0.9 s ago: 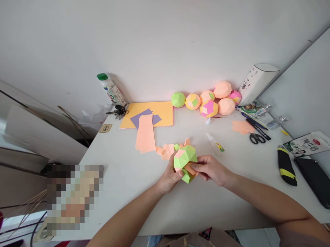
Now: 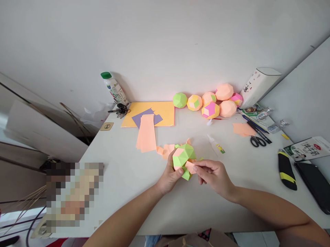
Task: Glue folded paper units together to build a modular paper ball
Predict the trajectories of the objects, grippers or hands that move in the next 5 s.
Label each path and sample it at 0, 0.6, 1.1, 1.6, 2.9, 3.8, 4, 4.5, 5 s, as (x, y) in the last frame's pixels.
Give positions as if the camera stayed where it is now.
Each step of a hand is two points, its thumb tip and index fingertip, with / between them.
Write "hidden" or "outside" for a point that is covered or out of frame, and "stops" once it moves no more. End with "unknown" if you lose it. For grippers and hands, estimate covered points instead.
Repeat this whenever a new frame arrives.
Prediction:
right hand: (194, 167)/(190, 167) (194, 166)/(190, 167) (193, 165)/(190, 168) (193, 166)/(190, 168) (191, 169)/(190, 172) (192, 168)/(194, 174) (192, 168)/(192, 174) (190, 170)/(189, 176) (190, 171)/(190, 179)

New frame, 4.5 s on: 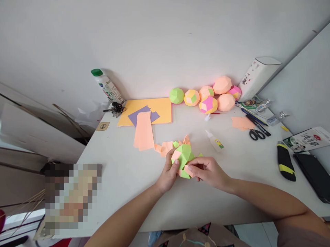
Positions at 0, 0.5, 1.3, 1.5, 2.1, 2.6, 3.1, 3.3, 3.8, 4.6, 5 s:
unfinished green and peach paper ball: (183, 161) (183, 161) (182, 160) (182, 161) (183, 164) (187, 165) stops
left hand: (178, 158)/(179, 150) (178, 159)/(179, 149) (176, 157)/(179, 150) (176, 158)/(179, 153) (185, 174)/(177, 148) (192, 181)/(183, 150) (193, 180)/(184, 150) (193, 180)/(184, 151) (193, 180)/(184, 150) stops
right hand: (188, 167)/(187, 173) (188, 168)/(188, 175) (188, 168)/(187, 165) (189, 165)/(191, 164) (189, 164)/(189, 162) (191, 162)/(192, 161) (191, 161)/(194, 152) (191, 161)/(194, 151) (191, 161)/(192, 150) (190, 166)/(188, 151) (189, 165)/(189, 154)

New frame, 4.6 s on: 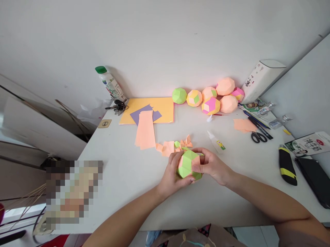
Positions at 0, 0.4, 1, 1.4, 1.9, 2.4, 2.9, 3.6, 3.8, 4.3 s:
unfinished green and peach paper ball: (190, 165) (190, 165) (189, 164) (186, 161) (187, 165) (192, 172) (191, 172) (191, 176) stops
left hand: (195, 179)/(185, 151) (195, 178)/(185, 150) (194, 176)/(185, 150) (186, 169)/(176, 147) (176, 161)/(179, 154) (187, 168)/(189, 167) (189, 170)/(190, 171) (189, 173)/(191, 174) (190, 173)/(192, 173) (190, 172)/(193, 171)
right hand: (192, 167)/(190, 152) (191, 165)/(190, 154) (194, 160)/(190, 155) (193, 167)/(189, 157) (196, 167)/(192, 170) (194, 168)/(197, 172) (193, 172)/(197, 175) (195, 181)/(198, 179) (194, 180)/(198, 179) (192, 175)/(198, 178)

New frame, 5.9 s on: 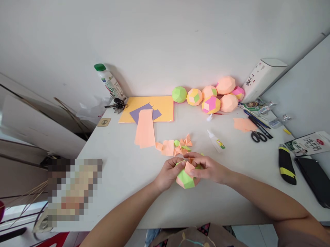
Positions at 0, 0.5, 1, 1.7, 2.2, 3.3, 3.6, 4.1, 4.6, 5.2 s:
unfinished green and peach paper ball: (188, 174) (189, 175) (186, 165) (186, 166) (186, 167) (187, 171) stops
left hand: (185, 161)/(183, 169) (183, 159)/(186, 169) (178, 148)/(188, 151) (179, 148)/(187, 154) (179, 150)/(187, 156) (182, 154)/(183, 163) stops
right hand: (189, 173)/(191, 175) (196, 147)/(191, 157) (192, 147)/(197, 156) (190, 149)/(193, 156) (191, 149)/(195, 156) (192, 148)/(194, 150) (191, 150)/(194, 152) (196, 143)/(197, 148) (194, 146)/(194, 150) (194, 145)/(194, 148)

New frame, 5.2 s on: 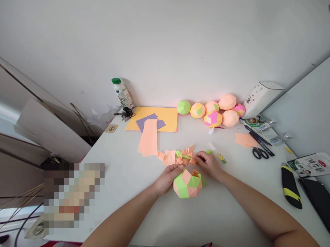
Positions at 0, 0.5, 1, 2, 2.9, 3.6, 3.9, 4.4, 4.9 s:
right hand: (195, 157)/(195, 161) (194, 158)/(197, 160) (195, 157)/(197, 161) (196, 156)/(196, 160) (197, 159)/(196, 164) (198, 160)/(197, 161) (201, 159)/(198, 161) stops

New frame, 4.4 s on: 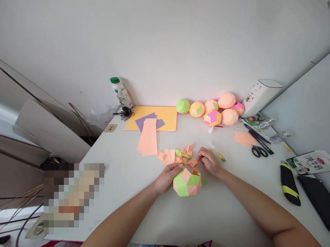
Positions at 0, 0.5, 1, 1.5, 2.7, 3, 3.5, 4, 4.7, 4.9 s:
right hand: (203, 158)/(200, 162) (203, 159)/(200, 162) (201, 158)/(198, 161) (199, 157)/(196, 159) stops

